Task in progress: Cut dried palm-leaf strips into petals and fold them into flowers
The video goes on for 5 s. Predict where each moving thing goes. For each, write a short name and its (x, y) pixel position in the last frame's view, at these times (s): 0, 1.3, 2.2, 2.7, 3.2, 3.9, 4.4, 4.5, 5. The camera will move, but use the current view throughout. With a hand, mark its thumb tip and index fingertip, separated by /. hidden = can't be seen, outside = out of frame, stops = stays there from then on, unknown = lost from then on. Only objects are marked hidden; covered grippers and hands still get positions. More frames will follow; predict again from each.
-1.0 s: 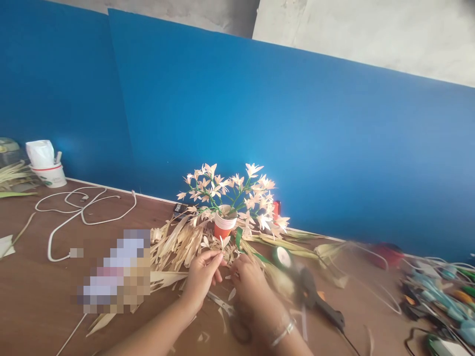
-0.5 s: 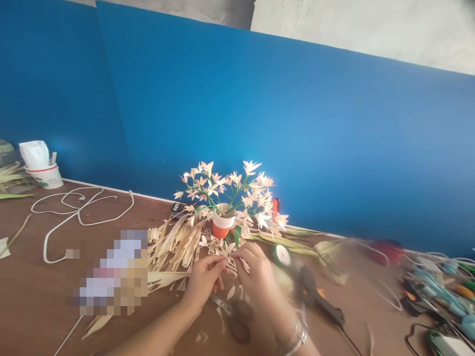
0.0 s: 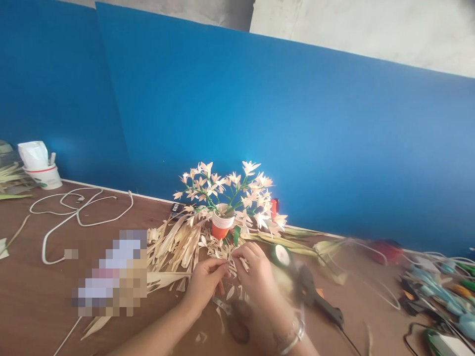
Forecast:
left hand: (229, 263)/(231, 266) (230, 264)/(232, 268) (233, 264)/(233, 268) (234, 266)/(234, 272) (235, 269)/(236, 274) (235, 268)/(237, 271) (230, 263)/(233, 263) stops
right hand: (239, 258)/(233, 261) (237, 259)/(231, 257) (232, 266)/(232, 258) (232, 263)/(237, 266) (235, 264)/(237, 267) (233, 265)/(234, 264) (227, 265)/(230, 258) (230, 263)/(233, 259) (234, 258)/(236, 265)

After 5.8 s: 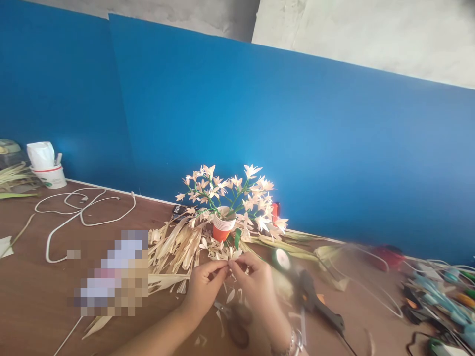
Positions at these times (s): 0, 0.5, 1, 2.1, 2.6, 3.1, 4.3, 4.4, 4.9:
left hand: (230, 267)/(235, 264) (229, 267)/(235, 265) (227, 264)/(231, 264) (221, 262)/(226, 262) (221, 262)/(226, 262) (223, 266)/(230, 267) (228, 263)/(231, 266) (228, 263)/(229, 268) (228, 264)/(233, 268)
right hand: (232, 262)/(229, 270) (232, 263)/(233, 273) (243, 251)/(240, 261) (235, 257)/(237, 273) (235, 263)/(235, 260) (235, 267)/(231, 271) (225, 268)/(219, 273) stops

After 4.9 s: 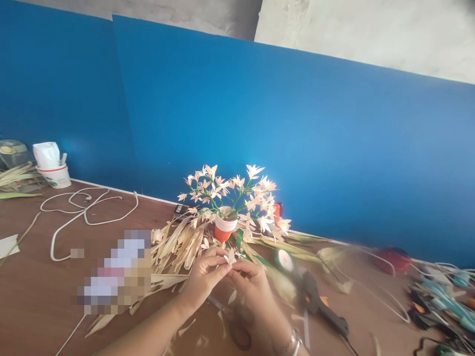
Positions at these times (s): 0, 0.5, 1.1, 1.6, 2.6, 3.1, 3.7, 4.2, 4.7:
left hand: (230, 265)/(235, 268) (234, 273)/(236, 274) (230, 266)/(229, 274) (226, 261)/(226, 263) (238, 274)/(233, 274) (238, 277)/(231, 276) (236, 275)/(227, 277) (227, 268)/(229, 276) (230, 262)/(229, 269)
right hand: (226, 270)/(222, 272) (227, 275)/(226, 283) (228, 276)/(223, 279) (234, 259)/(237, 275) (237, 267)/(236, 273) (236, 268)/(238, 275) (239, 269)/(239, 269) (237, 271)/(236, 277) (236, 261)/(234, 260)

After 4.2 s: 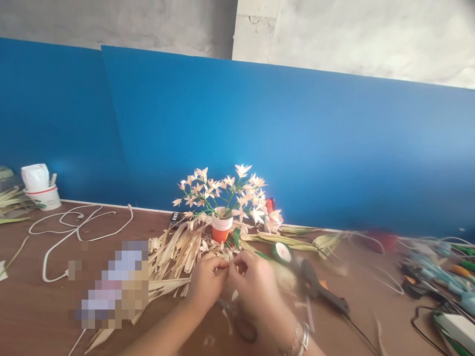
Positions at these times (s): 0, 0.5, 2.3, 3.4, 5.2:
small palm-leaf flower: (229, 260) (227, 253) (246, 294) (238, 270) (228, 256)
left hand: (227, 266)/(230, 274) (230, 259)/(229, 267) (244, 299)/(242, 304) (240, 277)/(238, 278) (234, 262)/(226, 270)
right hand: (237, 266)/(237, 272) (234, 256)/(233, 256) unknown

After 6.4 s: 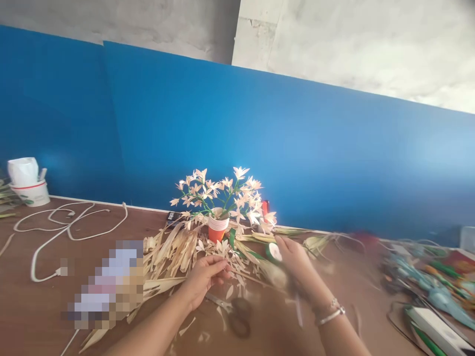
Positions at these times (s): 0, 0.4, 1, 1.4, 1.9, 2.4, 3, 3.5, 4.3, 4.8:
black hot glue gun: (304, 282) (300, 284) (238, 272) (237, 272) (236, 272) (236, 273) (236, 272) (236, 273) (256, 267) (281, 273)
right hand: (276, 236)/(280, 253) (310, 291)/(304, 279) (238, 277)/(238, 278) (236, 274)/(234, 277) (235, 275)/(234, 278) (236, 276)/(238, 281) (236, 277)/(239, 282) (237, 278)/(241, 284) (259, 276)/(261, 272) unknown

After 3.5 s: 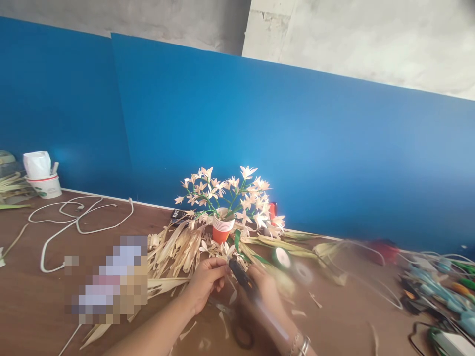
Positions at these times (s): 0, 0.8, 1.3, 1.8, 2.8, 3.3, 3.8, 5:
small palm-leaf flower: (226, 251) (230, 253) (230, 252) (222, 242) (226, 247) (229, 250) (233, 260) (236, 267)
black hot glue gun: (242, 278) (263, 274) (290, 281) (312, 287) (317, 290) stops
left hand: (232, 266)/(231, 269) (234, 266)/(234, 268) (231, 264)/(231, 267) (224, 254)/(224, 256) (226, 258)/(226, 261) (230, 261)/(229, 264) (236, 269)/(234, 273) (238, 273)/(237, 281)
right hand: (242, 283)/(246, 289) (265, 282)/(268, 278) unknown

